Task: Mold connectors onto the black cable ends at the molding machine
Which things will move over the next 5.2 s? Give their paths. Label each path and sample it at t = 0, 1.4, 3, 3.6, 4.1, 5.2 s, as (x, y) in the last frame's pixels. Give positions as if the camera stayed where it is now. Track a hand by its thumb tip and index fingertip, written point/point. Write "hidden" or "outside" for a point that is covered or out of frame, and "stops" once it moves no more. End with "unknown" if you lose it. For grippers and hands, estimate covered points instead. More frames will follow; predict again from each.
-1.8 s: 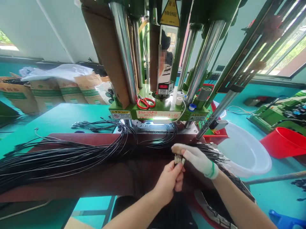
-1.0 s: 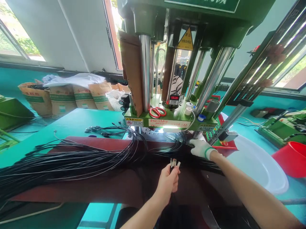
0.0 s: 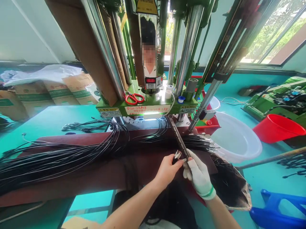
bunch of black cables with metal plugs: (177, 156) (162, 150) (160, 150) (161, 153) (162, 153) (160, 155)
metal connector holder bar: (181, 144) (177, 145) (173, 150) (173, 150) (171, 151) (170, 151)
left hand: (184, 159)/(181, 163) (166, 148)/(167, 154) (163, 149)/(164, 155) (168, 153)/(167, 159) (165, 150)/(167, 159) (160, 147)/(160, 159)
right hand: (191, 157)/(185, 150) (188, 158)/(184, 150) (186, 161)/(181, 154) (187, 160)/(181, 154) (185, 163)/(180, 154) (184, 161)/(179, 154)

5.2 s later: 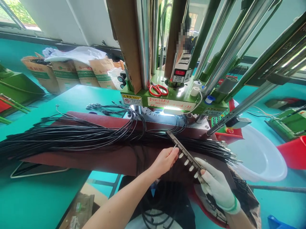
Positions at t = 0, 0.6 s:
bunch of black cables with metal plugs: (176, 155) (171, 161)
left hand: (179, 147)/(175, 159) (174, 146)/(167, 160)

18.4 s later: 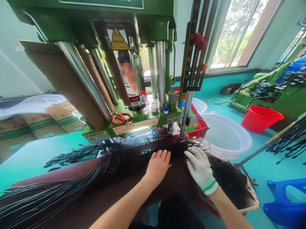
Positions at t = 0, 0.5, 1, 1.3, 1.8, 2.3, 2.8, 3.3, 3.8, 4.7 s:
bunch of black cables with metal plugs: hidden hidden (175, 148) (181, 152) (192, 165) (206, 166) (191, 164) (174, 174) (173, 179) (159, 163)
left hand: (168, 163)/(169, 152) (169, 153)/(171, 153) (164, 150)/(167, 148) (166, 168)/(162, 174) (175, 176)/(170, 185) (169, 152)/(170, 154) (179, 194)/(177, 200) (178, 188)/(180, 199) (180, 172)/(182, 181) (163, 161)/(163, 167)
right hand: (190, 158)/(185, 153) (190, 170)/(183, 164) (183, 169)/(178, 163) (189, 150)/(182, 140) (199, 167)/(190, 156) (199, 163)/(193, 161) (185, 166)/(176, 165) (177, 153)/(165, 144) (163, 171)/(157, 165) (170, 141)/(168, 139)

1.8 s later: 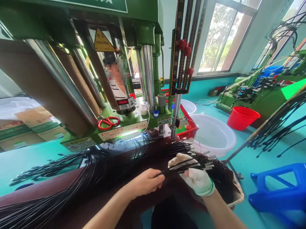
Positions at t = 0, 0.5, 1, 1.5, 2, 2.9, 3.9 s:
bunch of black cables with metal plugs: (182, 167) (195, 166) (181, 165) (164, 177) (164, 183) (149, 167) (161, 168)
metal connector holder bar: hidden hidden hidden hidden hidden (154, 140) (160, 151)
left hand: (166, 179)/(161, 189) (161, 155)/(161, 156) (169, 197)/(168, 203) (168, 192)/(171, 203) (171, 175)/(172, 184) (153, 164)/(154, 171) (169, 170)/(165, 174)
right hand: (188, 168)/(180, 157) (189, 164)/(184, 163) (175, 168)/(166, 168) (166, 156)/(155, 147) (153, 175)/(147, 169) (161, 143)/(159, 141) (169, 163)/(165, 160)

